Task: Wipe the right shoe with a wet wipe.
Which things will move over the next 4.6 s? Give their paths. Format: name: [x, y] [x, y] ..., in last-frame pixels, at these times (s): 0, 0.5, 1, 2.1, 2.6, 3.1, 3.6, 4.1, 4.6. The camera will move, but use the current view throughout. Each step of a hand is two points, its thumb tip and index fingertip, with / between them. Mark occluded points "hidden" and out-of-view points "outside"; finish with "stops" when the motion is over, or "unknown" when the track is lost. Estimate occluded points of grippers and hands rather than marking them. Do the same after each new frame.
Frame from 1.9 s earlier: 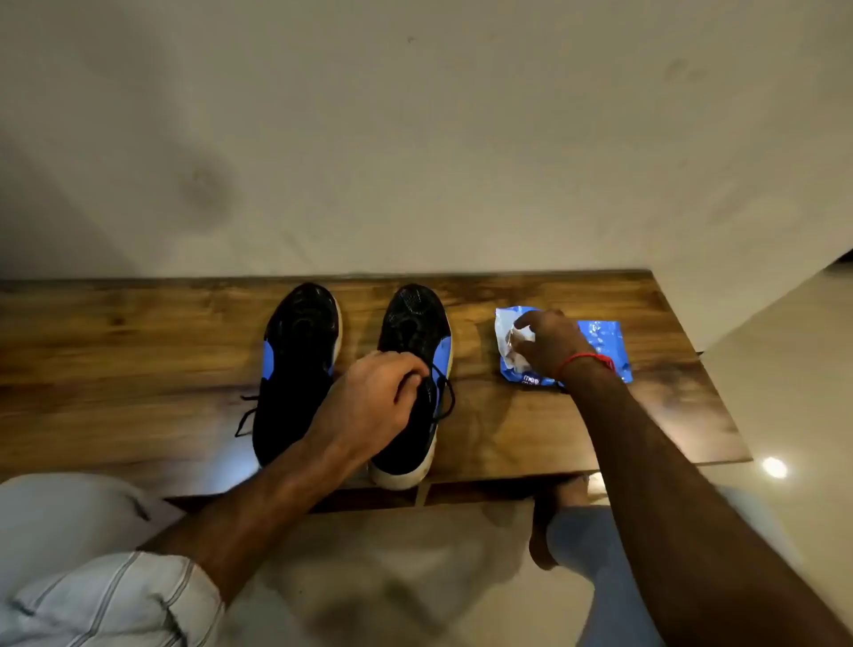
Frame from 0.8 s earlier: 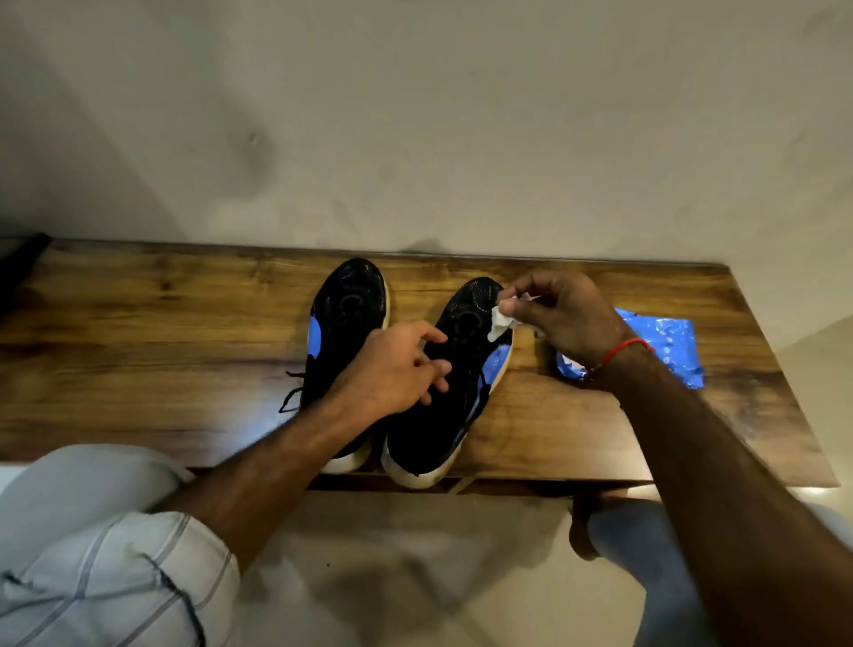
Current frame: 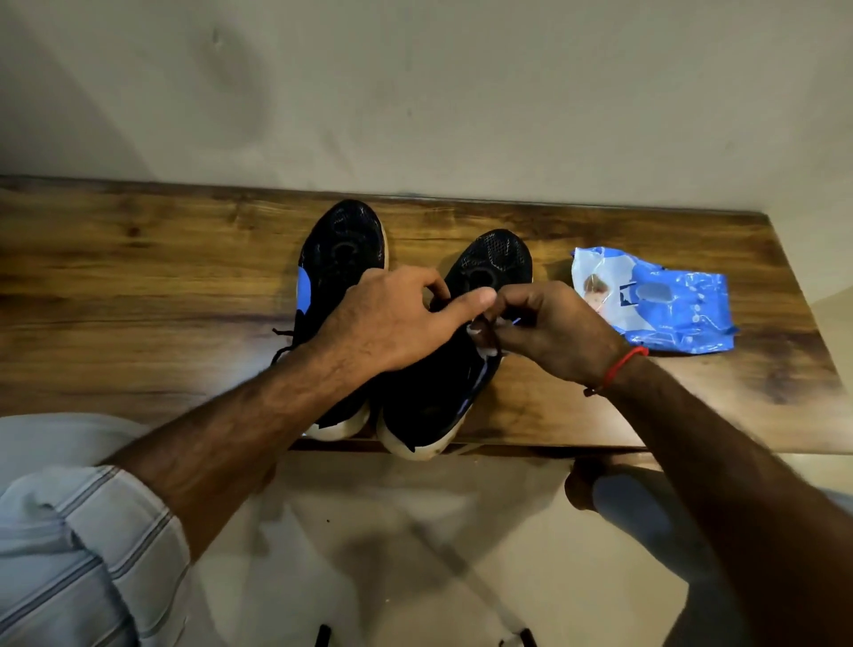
white wet wipe: [482, 336] [493, 333] [486, 350] [485, 363] [510, 337] [505, 350] [464, 369] [462, 350] [519, 324]
left hand: [493, 290]/[454, 300] [469, 330]/[479, 290] [455, 328]/[462, 299] [445, 320]/[459, 300] [449, 324]/[463, 310] [473, 344]/[459, 308] [454, 335]/[454, 307] stops
right hand: [480, 333]/[484, 330] [474, 337]/[477, 327] [476, 352]/[471, 343] [480, 365]/[470, 361] [508, 336]/[500, 333] [491, 336]/[498, 334] [461, 358]/[454, 348] [469, 346]/[466, 342] [513, 307]/[508, 302]

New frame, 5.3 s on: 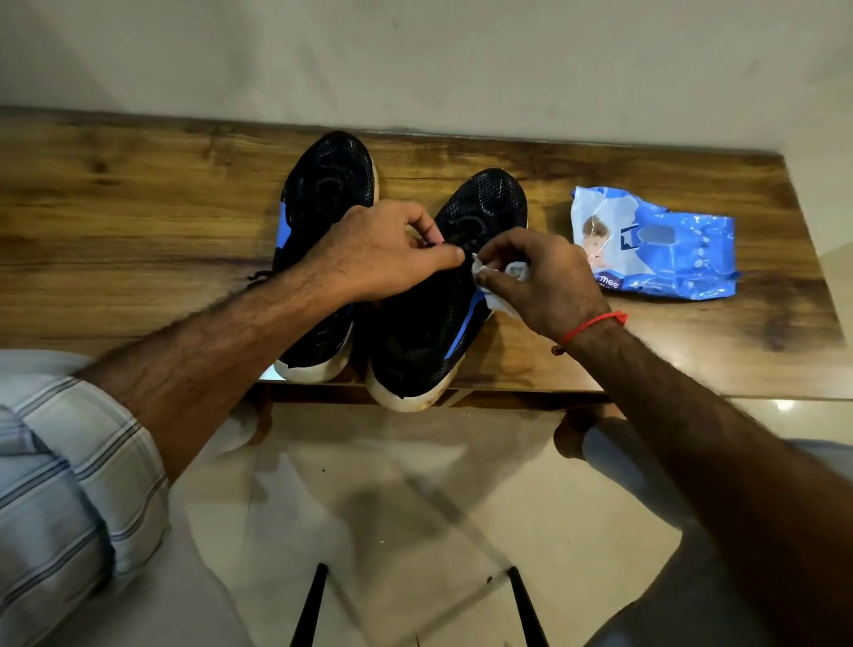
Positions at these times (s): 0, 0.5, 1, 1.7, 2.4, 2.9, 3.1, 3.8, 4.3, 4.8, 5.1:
white wet wipe: [497, 284] [485, 278] [473, 280] [474, 298] [470, 296] [489, 292] [518, 286] [446, 300] [461, 317] [416, 372] [467, 327]
left hand: [460, 249]/[441, 245] [445, 257]/[439, 243] [445, 257]/[439, 244] [447, 255]/[438, 244] [448, 257]/[439, 243] [442, 255]/[438, 243] [440, 254]/[435, 245] [439, 253]/[435, 242] [437, 248]/[434, 238] stops
right hand: [477, 270]/[479, 258] [470, 275]/[465, 266] [472, 270]/[465, 265] [455, 284]/[453, 279] [457, 298]/[467, 281] [474, 280]/[492, 260] [507, 267]/[528, 249] [443, 291]/[461, 286] [466, 307]/[482, 311] [424, 367]/[448, 375] [474, 320]/[495, 325]

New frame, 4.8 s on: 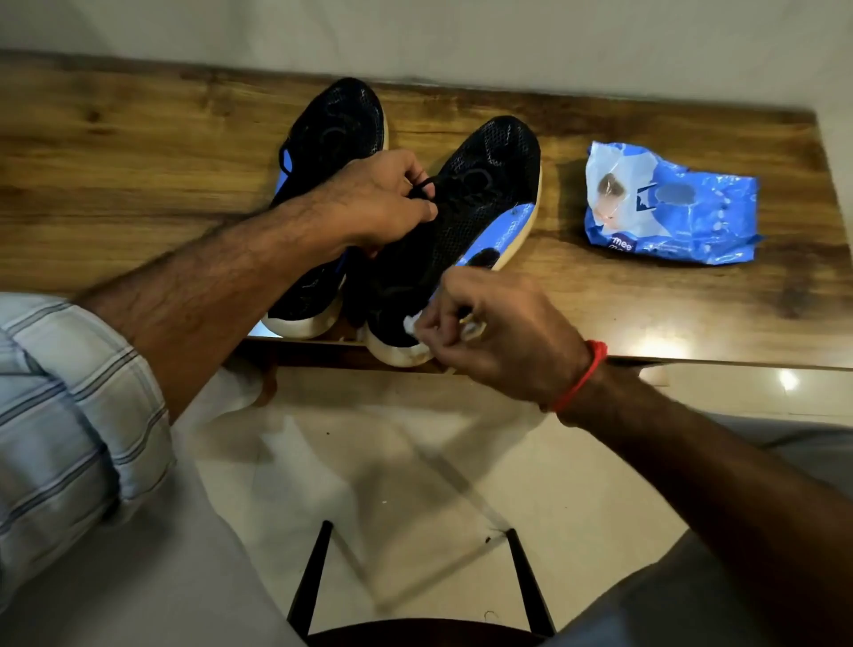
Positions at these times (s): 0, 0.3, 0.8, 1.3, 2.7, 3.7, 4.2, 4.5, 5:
black sneaker with blue stripe: [453, 243] [454, 242] [456, 242] [455, 242] [452, 241] [452, 243] [456, 249] [453, 251] [455, 265]
white wet wipe: [421, 327] [474, 284] [523, 248] [476, 257] [459, 264] [461, 254] [569, 193] [544, 212] [506, 239]
left hand: [440, 201]/[436, 193] [440, 199]/[434, 192] [445, 204]/[443, 194] [448, 203]/[443, 191] [443, 196]/[440, 191] [446, 201]/[443, 194] [454, 203]/[448, 195] [480, 238]/[452, 195] [467, 248]/[457, 210]
right hand: [429, 322]/[454, 330] [482, 277]/[504, 281] [521, 226]/[548, 224] [470, 254]/[479, 246] [464, 260]/[469, 253] [463, 242]/[475, 241] [567, 160]/[597, 147] [534, 175]/[529, 165] [501, 236]/[499, 232]

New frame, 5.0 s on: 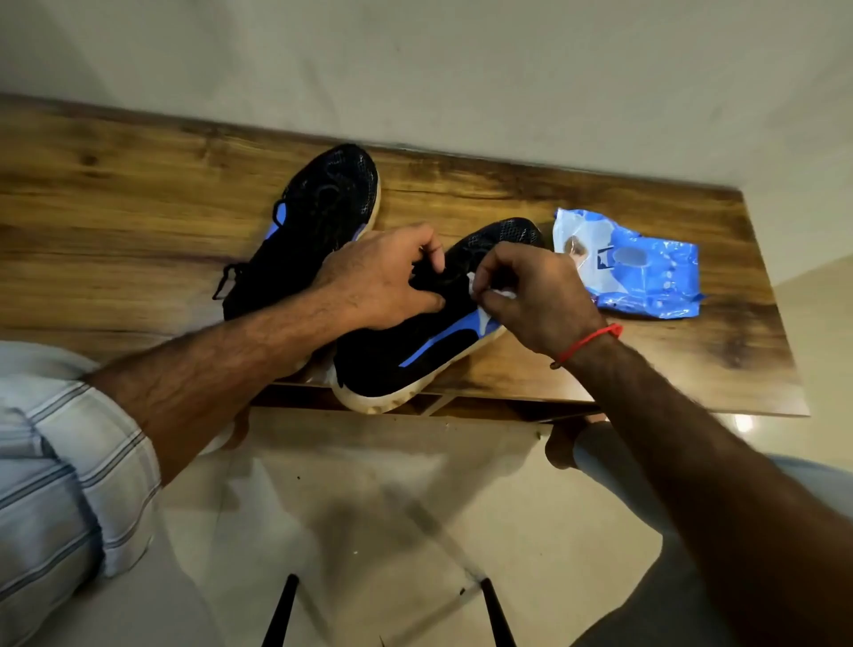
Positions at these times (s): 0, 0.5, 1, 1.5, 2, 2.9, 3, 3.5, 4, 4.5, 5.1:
black sneaker with blue stripe: [436, 316] [436, 317] [436, 315] [436, 319] [438, 308] [453, 331] [453, 330] [448, 333] stops
white wet wipe: [482, 293] [470, 306] [458, 313] [511, 285] [387, 374] [559, 276] [555, 286] [542, 299] [558, 280] [553, 291] [525, 318]
left hand: [447, 301]/[439, 267] [447, 301]/[443, 269] [446, 294]/[440, 270] [446, 293]/[444, 274] [440, 282]/[437, 266] [455, 312]/[470, 288] stops
right hand: [478, 290]/[477, 287] [471, 304]/[481, 299] [464, 308]/[468, 309] [524, 275]/[515, 272] [390, 370]/[405, 367] [552, 255]/[549, 247] [550, 269]/[546, 261] [536, 305]/[523, 300] [565, 275]/[556, 267] [547, 277]/[539, 270] [530, 306]/[518, 304]

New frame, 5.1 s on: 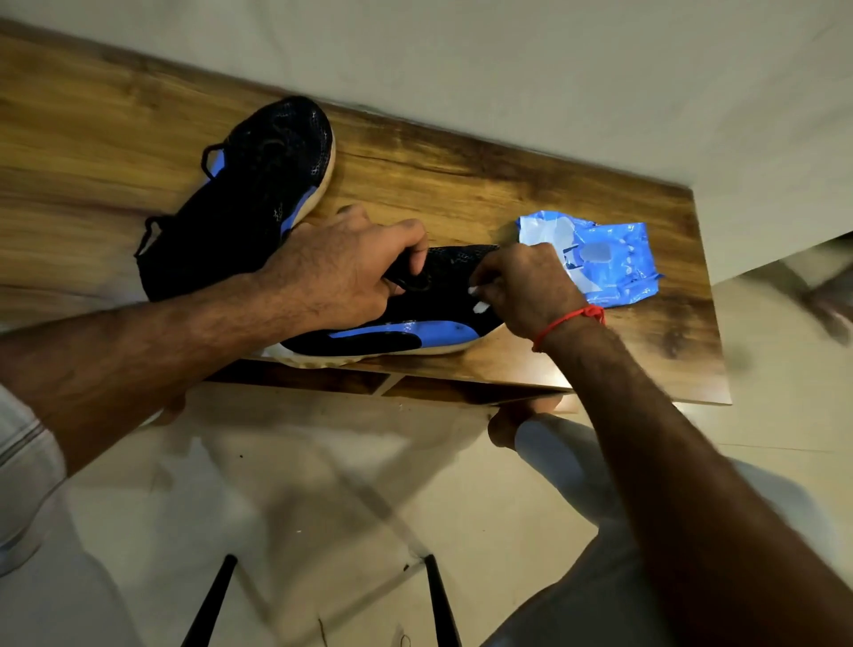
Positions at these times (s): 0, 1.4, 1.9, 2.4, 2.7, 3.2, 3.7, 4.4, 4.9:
black sneaker with blue stripe: [396, 310] [399, 301] [396, 299] [397, 298] [421, 296] [413, 307] [411, 308] [394, 288] [400, 289]
white wet wipe: [478, 299] [471, 279] [461, 267] [476, 240] [504, 282] [456, 278] [456, 249] [409, 242] [436, 195]
left hand: [401, 285]/[419, 262] [397, 272]/[412, 252] [400, 271]/[413, 248] [434, 281]/[401, 212] [413, 257]/[432, 217] [434, 224]/[410, 230] [384, 211]/[399, 188] [383, 170]/[348, 159] [409, 194]/[402, 203]
right hand: [484, 286]/[472, 284] [482, 270]/[478, 269] [470, 264]/[462, 263] [482, 236]/[474, 229] [505, 268]/[498, 271] [451, 260]/[445, 254] [450, 235]/[452, 226] [403, 242]/[402, 222] [441, 191]/[433, 176]

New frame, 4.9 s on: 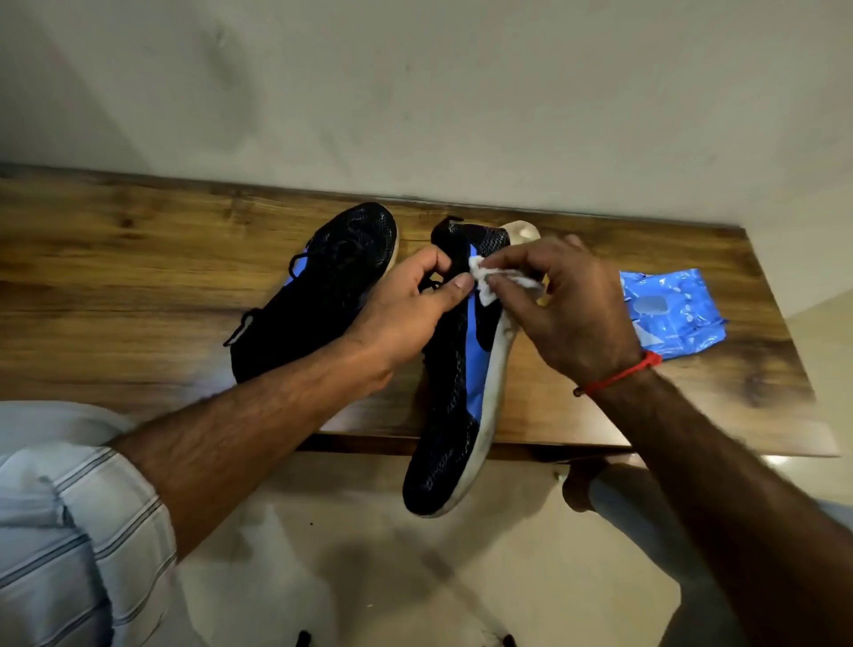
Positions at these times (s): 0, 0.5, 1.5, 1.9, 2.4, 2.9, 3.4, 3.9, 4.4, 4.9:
black sneaker with blue stripe: [464, 363] [462, 367] [486, 376] [478, 376] [491, 380] [485, 381] [483, 381] [485, 387] [485, 379] [453, 364]
white wet wipe: [490, 279] [494, 295] [545, 237] [523, 254] [603, 229] [536, 243] [534, 264] [536, 275] [540, 248] [490, 281]
left hand: [465, 279]/[460, 287] [482, 282]/[465, 284] [513, 315]/[498, 311] [509, 312]/[498, 300] [515, 325]/[501, 323] [512, 321]/[496, 319] [512, 320]/[499, 315] [524, 335]/[511, 326] [508, 309]/[510, 308] [462, 277]/[463, 290]
right hand: [495, 276]/[486, 263] [481, 284]/[481, 279] [525, 226]/[522, 227] [507, 247]/[504, 245] [593, 202]/[591, 209] [523, 228]/[519, 230] [516, 244]/[515, 254] [503, 272]/[493, 276] [552, 238]/[536, 224] [499, 286]/[493, 279]

